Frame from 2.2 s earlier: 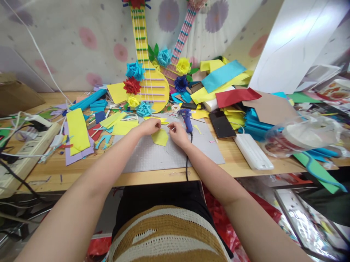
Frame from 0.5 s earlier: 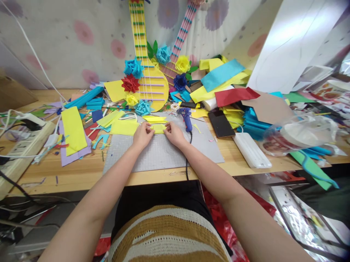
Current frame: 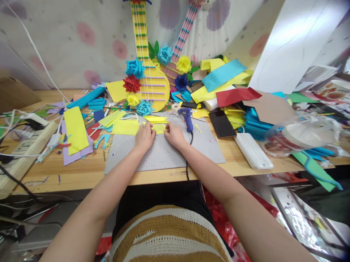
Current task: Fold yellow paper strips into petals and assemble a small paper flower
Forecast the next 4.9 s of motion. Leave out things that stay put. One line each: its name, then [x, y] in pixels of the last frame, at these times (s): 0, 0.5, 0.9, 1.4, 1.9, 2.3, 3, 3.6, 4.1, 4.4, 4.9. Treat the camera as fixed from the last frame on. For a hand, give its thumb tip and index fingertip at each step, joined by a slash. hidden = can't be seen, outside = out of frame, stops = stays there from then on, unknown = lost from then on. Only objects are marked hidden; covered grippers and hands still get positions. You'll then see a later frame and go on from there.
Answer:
left hand: [154, 131]/[153, 128] [156, 132]/[156, 133] [157, 132]/[156, 133] [151, 132]/[155, 132] [161, 123]/[162, 124] [163, 127]/[167, 126] [159, 119]/[160, 116] [153, 130]/[148, 128] [151, 130]/[147, 129] [150, 134]/[151, 128] [149, 135]/[150, 130]
right hand: [167, 131]/[165, 129] [165, 130]/[163, 130] [163, 132]/[163, 130] [170, 132]/[164, 129] [176, 127]/[174, 123] [177, 127]/[175, 123] [177, 125]/[178, 120] [165, 134]/[161, 130] [165, 132]/[161, 129] [169, 132]/[165, 126] [168, 134]/[164, 128]

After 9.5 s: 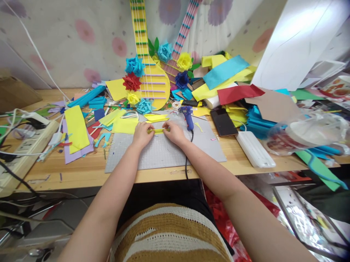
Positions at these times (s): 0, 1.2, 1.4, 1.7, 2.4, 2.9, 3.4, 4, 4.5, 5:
folded yellow paper petal: [159, 131] [158, 132] [158, 132] [160, 129] [165, 129] [165, 128] [164, 128] [167, 124] stops
left hand: [153, 131]/[154, 131] [157, 134]/[156, 131] [159, 134]/[158, 129] [160, 131]/[158, 132] [166, 135]/[166, 136] [167, 132]/[166, 134] [166, 129]/[167, 133] [167, 130]/[167, 131] stops
right hand: [166, 130]/[163, 128] [166, 132]/[162, 128] [165, 132]/[161, 127] [165, 127]/[166, 119] [165, 126]/[170, 119] [165, 125]/[169, 120] [164, 126]/[170, 120] [163, 126]/[165, 129] [170, 120]/[171, 123] [163, 126]/[165, 129]

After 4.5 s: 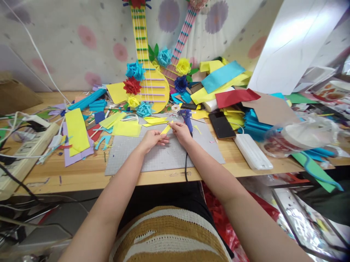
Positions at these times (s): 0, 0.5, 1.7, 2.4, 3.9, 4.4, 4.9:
folded yellow paper petal: [156, 119] [156, 119] [156, 119] [156, 119] [157, 112] [160, 125] [162, 126]
left hand: [167, 135]/[167, 136] [167, 135]/[166, 137] [166, 134]/[165, 138] [157, 125]/[155, 132] [154, 118]/[152, 118] [160, 128]/[158, 127] [162, 131]/[161, 129]
right hand: [169, 123]/[171, 126] [163, 129]/[165, 131] [170, 120]/[171, 126] [169, 121]/[172, 127] [168, 123]/[170, 126] [166, 126]/[169, 124] [166, 126]/[171, 124]

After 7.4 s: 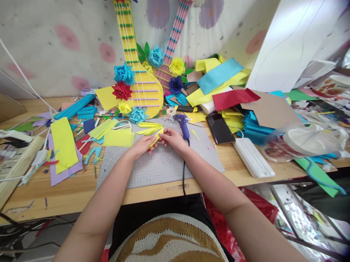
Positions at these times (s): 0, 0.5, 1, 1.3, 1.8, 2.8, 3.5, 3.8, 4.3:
folded yellow paper petal: [156, 138] [158, 135] [160, 132] [161, 135] [161, 135] [160, 136] stops
folded yellow paper petal: [156, 138] [158, 135] [160, 132] [161, 135] [161, 135] [160, 136] stops
blue hot glue gun: [183, 124] [183, 124] [183, 124] [183, 124] [183, 124] [184, 124] [192, 123] stops
left hand: [159, 136]/[160, 143] [161, 137]/[160, 143] [163, 137]/[161, 144] [163, 141]/[163, 146] [157, 141]/[159, 147] [162, 139]/[159, 145] [157, 140]/[155, 145] [157, 138]/[154, 144] [156, 140]/[152, 146]
right hand: [158, 134]/[162, 135] [157, 135]/[160, 137] [156, 137]/[158, 141] [160, 131]/[161, 135] [168, 124]/[168, 127] [160, 129]/[163, 135] [156, 132]/[160, 136] [159, 129]/[164, 135] [160, 128]/[165, 133]

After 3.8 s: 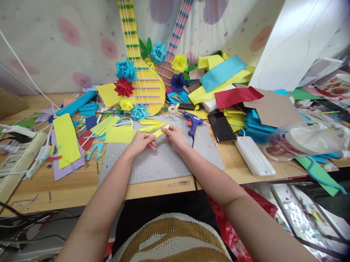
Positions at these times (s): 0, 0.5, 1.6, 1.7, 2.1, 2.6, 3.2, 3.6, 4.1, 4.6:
folded yellow paper petal: [159, 132] [159, 132] [151, 127] [152, 127] [150, 127] [141, 125] [128, 122] [139, 127] [147, 137] [148, 138]
folded yellow paper petal: [159, 132] [159, 132] [151, 127] [152, 127] [150, 127] [141, 125] [128, 122] [139, 127] [147, 137] [148, 138]
folded yellow paper strip: hidden hidden hidden hidden hidden [152, 129] [152, 129] [153, 131] [171, 124] [173, 120]
left hand: [158, 135]/[155, 141] [157, 137]/[153, 143] [149, 130]/[146, 128] [149, 130]/[147, 127] [147, 130]/[145, 128] [139, 129]/[138, 127] [126, 126]/[125, 124] [136, 131]/[135, 127] [144, 135]/[143, 137] [151, 129]/[151, 129]
right hand: [160, 126]/[166, 132] [161, 125]/[167, 130] [211, 124]/[213, 115] [219, 129]/[222, 121] [217, 131]/[220, 124] [182, 129]/[179, 126] [164, 131]/[159, 128] [158, 130]/[154, 132] [171, 126]/[167, 125] [174, 123]/[174, 117]

